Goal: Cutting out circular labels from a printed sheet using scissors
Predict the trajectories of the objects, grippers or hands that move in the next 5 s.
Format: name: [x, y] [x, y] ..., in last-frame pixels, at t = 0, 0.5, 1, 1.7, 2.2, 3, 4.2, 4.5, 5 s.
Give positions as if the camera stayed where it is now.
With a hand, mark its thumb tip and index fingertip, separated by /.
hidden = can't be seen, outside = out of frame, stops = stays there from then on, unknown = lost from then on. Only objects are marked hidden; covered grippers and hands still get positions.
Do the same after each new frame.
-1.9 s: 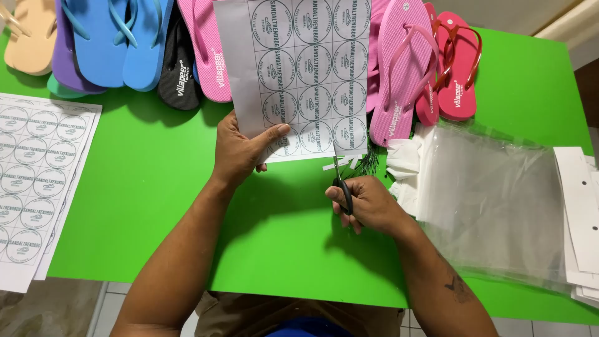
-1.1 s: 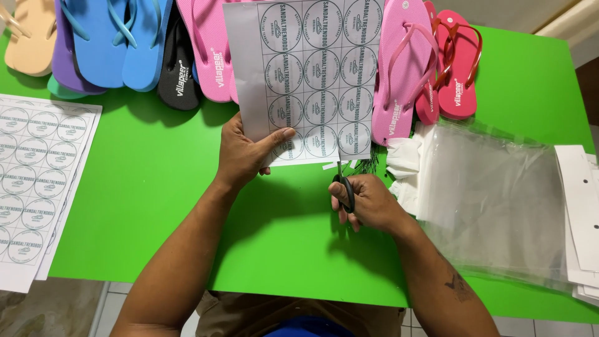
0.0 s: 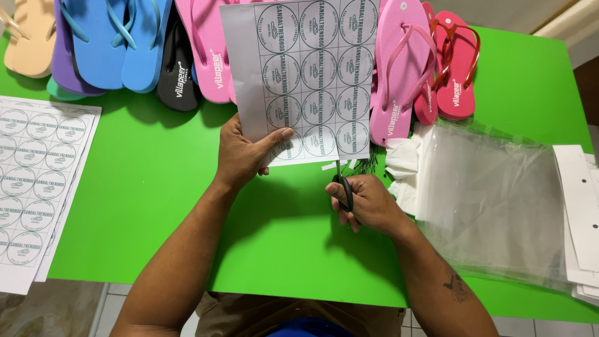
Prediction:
printed sheet of circular labels: [301, 81] [307, 85] [310, 86] [309, 87] [309, 87] [311, 90] [312, 92] stops
left hand: [292, 128]/[276, 126] [294, 132]/[278, 128] [297, 135]/[281, 130] [297, 134]/[281, 130] [296, 135]/[280, 130] [298, 137]/[283, 133] [299, 139]/[284, 133] [299, 140]/[284, 133] [299, 145]/[287, 138]
right hand: [326, 183]/[335, 210] [329, 180]/[337, 208] [333, 177]/[337, 205] [332, 177]/[336, 205] [331, 177]/[336, 205] [333, 176]/[337, 205] [334, 175]/[341, 205] [333, 177]/[341, 206] [338, 174]/[343, 205]

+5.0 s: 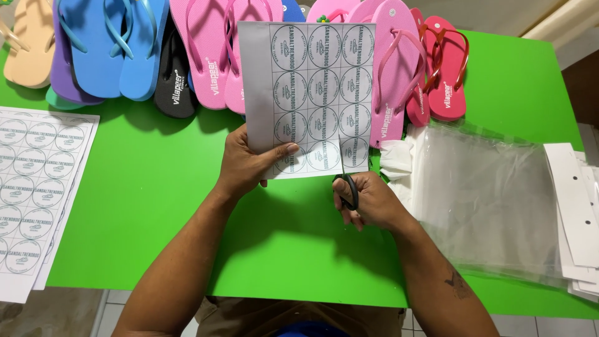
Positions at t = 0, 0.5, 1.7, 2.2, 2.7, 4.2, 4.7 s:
printed sheet of circular labels: [308, 99] [305, 102] [301, 113] [302, 122] [302, 124] [299, 121] [299, 121]
left hand: [293, 149]/[282, 142] [288, 129]/[278, 124] [293, 129]/[281, 132] [289, 132]/[278, 140] [289, 135]/[283, 131] stops
right hand: [333, 176]/[338, 207] [323, 185]/[339, 202] [327, 189]/[337, 211] [326, 188]/[335, 212] [329, 185]/[335, 214] [327, 181]/[332, 210] [325, 183]/[334, 210]

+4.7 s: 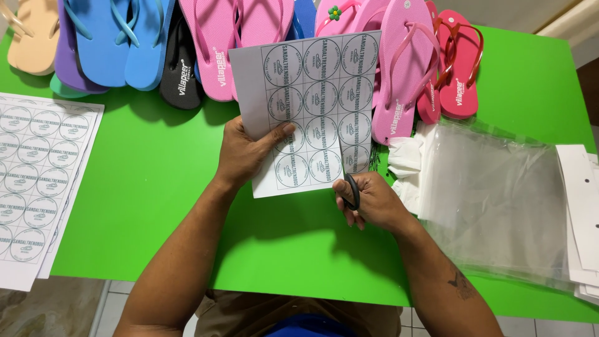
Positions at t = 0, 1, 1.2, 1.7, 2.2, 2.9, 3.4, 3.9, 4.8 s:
printed sheet of circular labels: [308, 114] [316, 123] [315, 123] [315, 122] [315, 122] [319, 128] [319, 127] [320, 128] [313, 129]
left hand: [296, 126]/[287, 125] [302, 136]/[296, 129] [302, 135]/[295, 128] [302, 134]/[295, 128] [302, 134]/[295, 128] [304, 140]/[297, 137] [304, 141]/[297, 138] [305, 141]/[298, 139] [301, 132]/[292, 131]

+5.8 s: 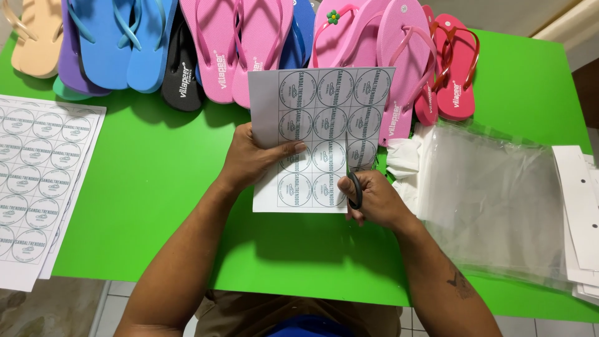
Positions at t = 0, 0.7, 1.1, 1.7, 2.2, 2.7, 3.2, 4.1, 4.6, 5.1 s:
printed sheet of circular labels: [318, 139] [318, 139] [319, 139] [318, 139] [323, 146] [323, 146] [321, 146] [320, 148] [321, 154] [321, 154]

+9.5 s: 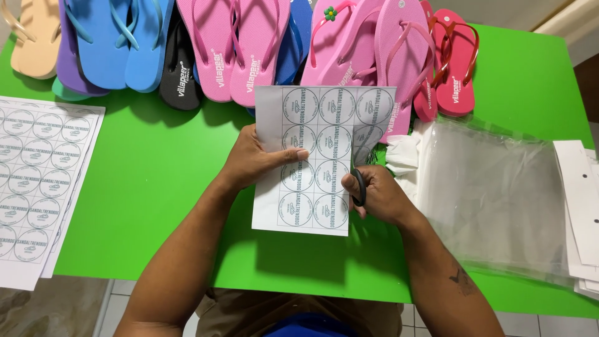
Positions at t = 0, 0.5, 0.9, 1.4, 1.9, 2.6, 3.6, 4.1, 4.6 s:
printed sheet of circular labels: [318, 158] [326, 165] [326, 167] [327, 166] [326, 166] [326, 167] [327, 172] [327, 180] [327, 179]
black-handled scissors: [355, 168] [361, 165] [361, 166] [362, 164] [361, 164] [361, 165] [364, 163] stops
left hand: [308, 156]/[301, 146] [314, 168]/[308, 155] [314, 170]/[308, 157] [315, 170]/[309, 156] [314, 169]/[308, 155] [314, 170]/[308, 155] [316, 173]/[310, 159] [312, 182]/[312, 165] [312, 180]/[312, 164]
right hand: [340, 173]/[351, 205] [345, 169]/[359, 201] [346, 165]/[359, 199] [349, 163]/[356, 200] [348, 166]/[355, 196] [347, 168]/[353, 196] [348, 163]/[358, 195] [353, 162]/[360, 195] [354, 162]/[362, 195]

